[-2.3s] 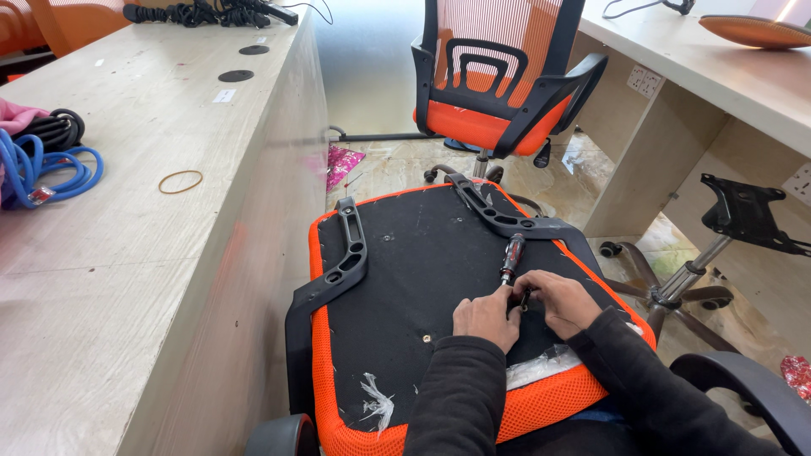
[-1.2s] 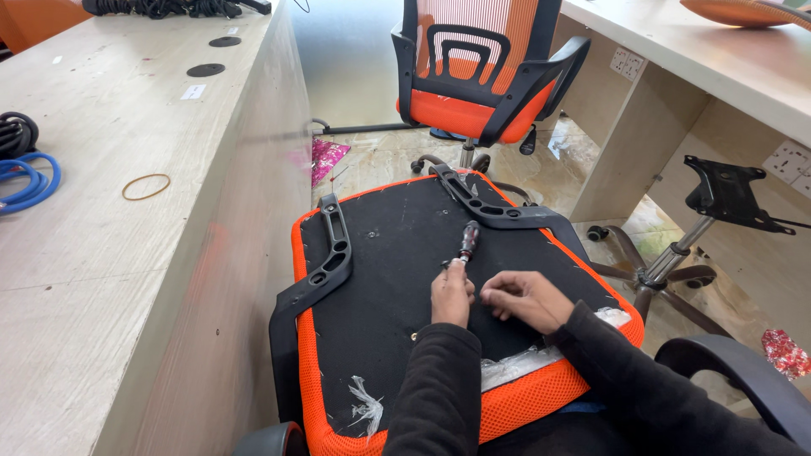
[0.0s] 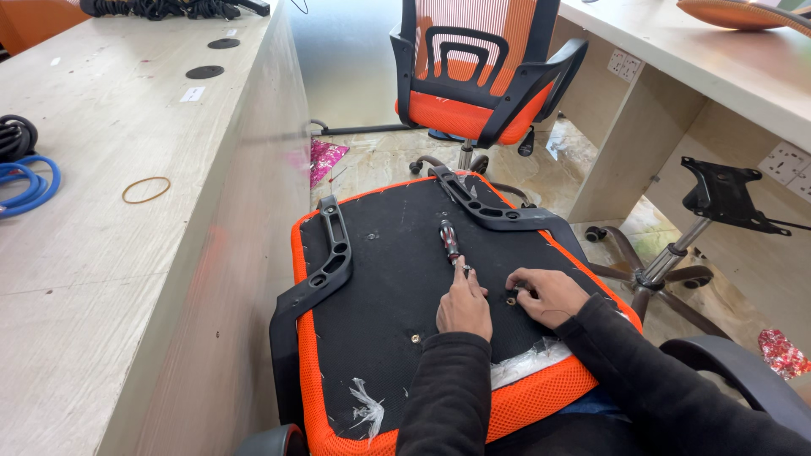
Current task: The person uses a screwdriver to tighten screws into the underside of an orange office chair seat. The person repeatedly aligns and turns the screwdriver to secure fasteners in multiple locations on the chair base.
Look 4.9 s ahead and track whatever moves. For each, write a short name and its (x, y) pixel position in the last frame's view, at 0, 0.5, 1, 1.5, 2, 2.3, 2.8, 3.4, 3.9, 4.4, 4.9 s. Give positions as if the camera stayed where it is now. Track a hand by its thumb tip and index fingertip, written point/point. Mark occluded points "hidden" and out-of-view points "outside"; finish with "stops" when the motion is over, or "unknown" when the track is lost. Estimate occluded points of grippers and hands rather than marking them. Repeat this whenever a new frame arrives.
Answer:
silver screw: hidden (519, 274) (520, 274) (512, 291) (513, 289) (513, 293) (512, 299) (514, 290) stops
left hand: (471, 272)/(459, 258) (464, 290)/(459, 288) (467, 291)/(460, 291) (466, 288)/(458, 287) (467, 285)/(458, 288) (467, 285)/(458, 286) stops
right hand: (524, 295)/(515, 287) (527, 280)/(518, 267) (522, 279)/(515, 272) (515, 297)/(507, 288) (502, 298)/(513, 288) (504, 295)/(507, 285) (517, 292)/(509, 285) (500, 298)/(522, 289) stops

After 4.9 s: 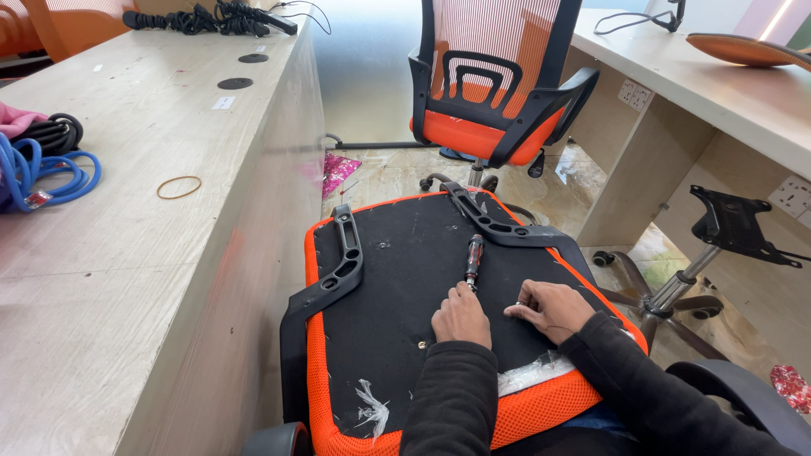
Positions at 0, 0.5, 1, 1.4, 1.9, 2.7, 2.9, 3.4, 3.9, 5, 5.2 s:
red and black screwdriver: (473, 263) (473, 262) (473, 263) (473, 263) (476, 263) (512, 251) (537, 253) (554, 245) (577, 232) (529, 232) (533, 232)
left hand: (471, 299)/(462, 294) (470, 298)/(462, 294) (472, 293)/(463, 296) (473, 291)/(464, 296) (475, 289)/(466, 297) (496, 279)/(490, 291) (516, 285)/(510, 296) (487, 287)/(484, 277) (487, 288)/(495, 288) (525, 302)/(525, 293) (524, 299)/(521, 289)
right hand: (508, 314)/(529, 310) (510, 313)/(530, 307) (506, 315)/(530, 309) (508, 315)/(531, 309) (510, 315)/(519, 301) (514, 274)/(503, 278) (525, 268)/(512, 273) (542, 259)/(535, 264) (553, 254)/(556, 237) (525, 275)/(518, 268) (522, 276)/(521, 269)

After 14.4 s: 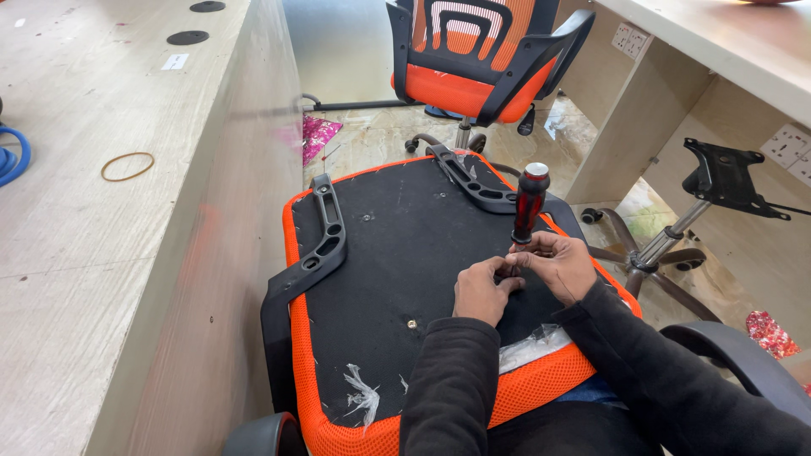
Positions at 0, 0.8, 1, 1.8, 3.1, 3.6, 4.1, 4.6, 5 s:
red and black screwdriver: (526, 219) (518, 210) (528, 216) (530, 218) (530, 209) (519, 210) (515, 209) (526, 208) (530, 200)
left hand: (515, 279)/(515, 267) (511, 281)/(515, 268) (514, 280)/(517, 267) (518, 281)/(514, 269) (514, 278)/(510, 266) (504, 273)/(510, 265) (505, 274)/(509, 264) (506, 276)/(511, 266) (469, 255)/(468, 253)
right hand: (516, 258)/(514, 250) (517, 254)/(508, 248) (515, 255)/(513, 246) (517, 253)/(510, 247) (513, 251)/(508, 247) (506, 255)/(508, 249) (514, 243)/(507, 221) (513, 244)/(518, 233) (516, 242)/(509, 241)

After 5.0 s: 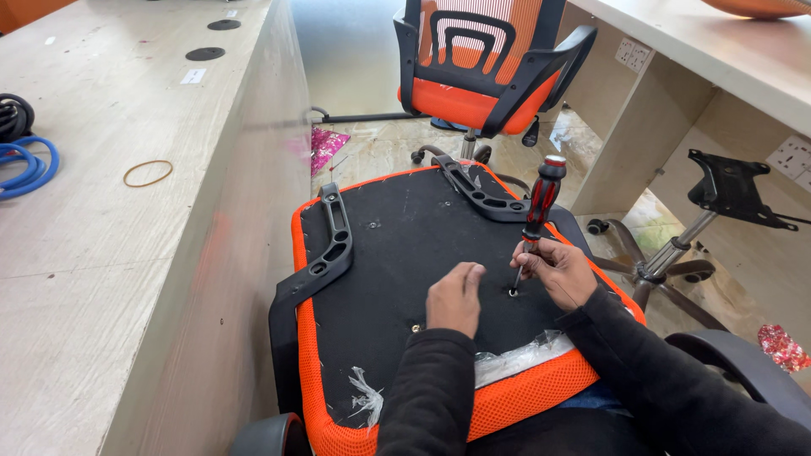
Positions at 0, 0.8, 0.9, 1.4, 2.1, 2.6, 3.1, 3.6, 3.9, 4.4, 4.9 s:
red and black screwdriver: (537, 214) (490, 230) (470, 231) (411, 256) (410, 274) (392, 264) (397, 266) (404, 256) (400, 261) stops
left hand: (477, 268)/(476, 266) (383, 311)/(401, 302) (376, 311)/(392, 305) (365, 304)/(382, 300) (400, 331)/(396, 307) (409, 325)/(412, 315) (417, 327)/(413, 319) (416, 325)/(414, 311) (414, 324)/(414, 316) stops
right hand: (524, 255)/(516, 255) (487, 277)/(482, 278) (461, 281)/(456, 280) (410, 302)/(408, 301) (414, 311)/(408, 311) (404, 296)/(397, 262) (406, 279)/(388, 292) (409, 278)/(390, 271) (404, 302)/(398, 276) (406, 302)/(394, 285) (407, 296)/(395, 283)

